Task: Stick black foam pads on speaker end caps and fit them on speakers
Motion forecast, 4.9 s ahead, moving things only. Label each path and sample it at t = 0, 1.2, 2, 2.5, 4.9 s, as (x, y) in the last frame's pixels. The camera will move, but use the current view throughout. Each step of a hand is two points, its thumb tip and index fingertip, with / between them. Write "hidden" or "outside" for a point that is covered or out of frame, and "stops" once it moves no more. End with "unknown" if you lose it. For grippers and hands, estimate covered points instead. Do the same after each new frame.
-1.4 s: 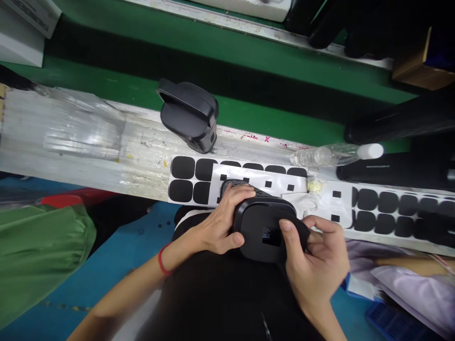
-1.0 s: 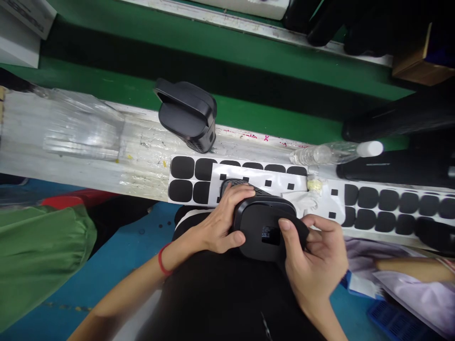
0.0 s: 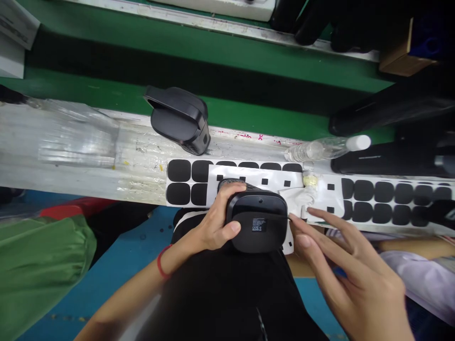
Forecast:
black speaker with handle: (250, 210) (257, 196) (246, 216) (275, 210) (359, 213)
black foam pad: (259, 230) (257, 205) (246, 249) hidden hidden
left hand: (242, 229)/(247, 190) (249, 167)/(256, 173) (233, 182)/(230, 176) (275, 238)/(242, 162) outside/(445, 168)
right hand: (295, 237)/(287, 218) (261, 234)/(281, 168) (265, 243)/(262, 200) (283, 238)/(279, 193) unknown

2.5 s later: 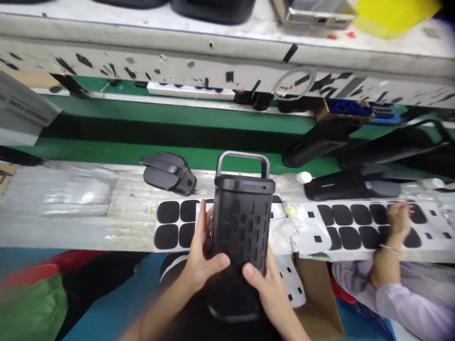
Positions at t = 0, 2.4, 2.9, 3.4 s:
black speaker with handle: (240, 242) (274, 234) (233, 157) (224, 140)
left hand: (233, 265)/(212, 203) (317, 233)/(307, 201) (224, 198)/(230, 191) (186, 226)/(187, 223)

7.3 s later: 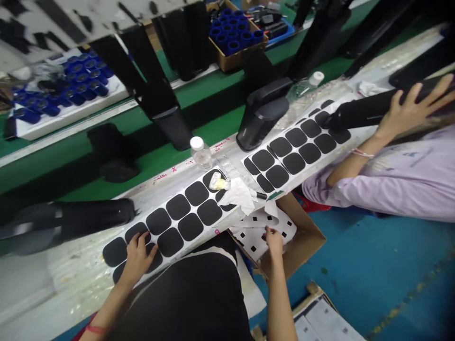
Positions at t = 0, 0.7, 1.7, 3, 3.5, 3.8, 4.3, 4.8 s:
black speaker with handle: (68, 223) (68, 223) (123, 269) (154, 264) (150, 264) (146, 267) (133, 279) (105, 284)
black foam pad: (209, 212) (209, 212) (209, 212) (209, 212) (212, 219) (237, 215) (114, 297) (126, 285)
white backing sheet with small black squares: (259, 230) (232, 245) (232, 245) (232, 245) (232, 245) (232, 245) hidden hidden
sheet of black foam pads: (169, 227) (172, 230) (159, 233) stops
left hand: (155, 243)/(148, 233) (117, 243)/(68, 258) unknown
right hand: (262, 221)/(263, 223) (208, 212)/(210, 203) (129, 302)/(108, 238) (220, 203)/(221, 197) (214, 220)/(218, 220) (240, 215)/(246, 216) (122, 263)/(132, 258) (130, 257)/(145, 252)

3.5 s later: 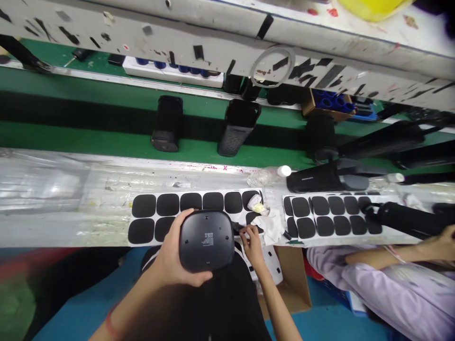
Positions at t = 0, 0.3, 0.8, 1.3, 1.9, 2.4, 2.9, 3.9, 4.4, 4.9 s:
black speaker with handle: (206, 242) (206, 243) (203, 252) (188, 243) (195, 241) (196, 241) (194, 241) (206, 236) (207, 236) (208, 240)
black foam pad: (238, 228) (278, 243) (213, 260) (213, 254) (215, 252) (214, 250) (213, 249) (214, 240) (213, 238) (212, 243)
left hand: (207, 269)/(190, 210) (210, 273)/(193, 212) (217, 295)/(198, 220) (211, 323)/(198, 217) (191, 257)/(198, 214) (193, 254)/(200, 214) (198, 274)/(199, 214) (207, 270)/(199, 210) (209, 270)/(195, 207) (205, 229)/(206, 212)
right hand: (240, 230)/(241, 232) (284, 245)/(282, 248) (222, 235)/(230, 236) (222, 233)/(233, 236) (223, 231)/(234, 235) (222, 230)/(233, 234) (222, 228)/(232, 231) (220, 261)/(228, 225) (216, 262)/(242, 215) (223, 234)/(232, 220)

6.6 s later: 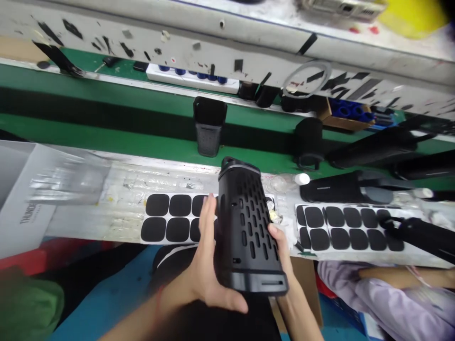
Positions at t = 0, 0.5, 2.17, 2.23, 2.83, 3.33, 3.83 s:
black speaker with handle: (247, 227) hidden (267, 251) (264, 242) (220, 144) (219, 108) (217, 124)
black speaker with handle: (210, 126) (210, 126) (210, 126) (210, 126) (210, 126) (210, 126) (180, 127)
right hand: (265, 219)/(242, 214) (260, 247)/(259, 206) outside/(414, 205) outside/(430, 205) (297, 179)/(295, 156) (223, 125)/(221, 121) (240, 196)/(237, 192)

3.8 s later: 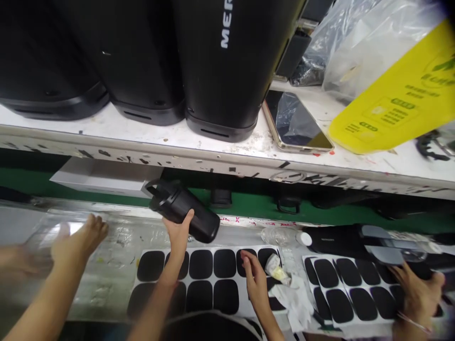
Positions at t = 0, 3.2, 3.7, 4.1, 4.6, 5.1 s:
black speaker with handle: (185, 210) outside outside outside outside outside
black foam pad: (276, 297) (271, 289) (271, 289) (274, 302) (293, 337) outside
left hand: (191, 207)/(173, 207) (219, 193)/(223, 192) unknown
right hand: (244, 259)/(240, 251) (276, 287)/(279, 277) (275, 284)/(279, 283) (284, 310)/(285, 310) (308, 332)/(304, 328) (324, 338)/(327, 340)

